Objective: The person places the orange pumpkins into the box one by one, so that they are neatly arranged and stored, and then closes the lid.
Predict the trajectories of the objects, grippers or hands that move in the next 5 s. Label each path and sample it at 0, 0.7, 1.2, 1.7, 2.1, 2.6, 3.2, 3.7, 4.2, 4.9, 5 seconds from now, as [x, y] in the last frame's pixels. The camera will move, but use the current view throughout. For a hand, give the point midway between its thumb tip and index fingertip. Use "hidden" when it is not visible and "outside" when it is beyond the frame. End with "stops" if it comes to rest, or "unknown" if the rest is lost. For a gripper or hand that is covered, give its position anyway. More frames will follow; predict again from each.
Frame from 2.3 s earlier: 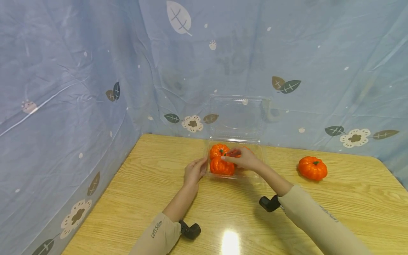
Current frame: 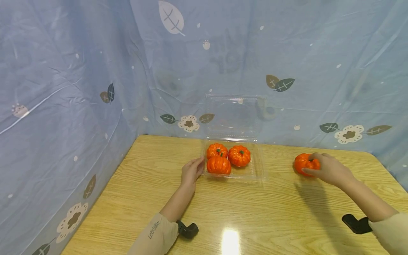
orange pumpkin: [307, 165] [306, 164] [305, 164] [305, 164] [307, 164] [307, 170] [308, 173] [305, 171] [298, 168] [288, 165] [286, 165]
right hand: [308, 166] [308, 163] [304, 163] [304, 164] [305, 164] [304, 168] [304, 171] [301, 168] [294, 165] [283, 162] [282, 162]

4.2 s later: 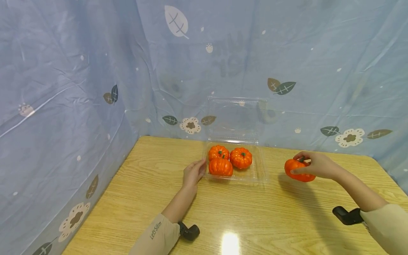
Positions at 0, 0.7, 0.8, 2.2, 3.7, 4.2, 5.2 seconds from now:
orange pumpkin: [300, 170] [289, 167] [288, 167] [249, 168] [247, 169] stops
right hand: [295, 167] [284, 164] [283, 164] [247, 164] stops

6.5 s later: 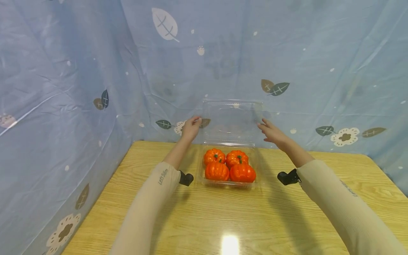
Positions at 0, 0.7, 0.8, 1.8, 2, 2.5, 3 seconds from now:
clear plastic box lid: [230, 122] [232, 127] [232, 130] [230, 161] stops
left hand: [201, 117] [199, 125] [199, 128] [197, 169] [198, 176] [199, 179] [199, 179]
right hand: [262, 121] [270, 128] [271, 131] [267, 176] [265, 180] [264, 184] [264, 186]

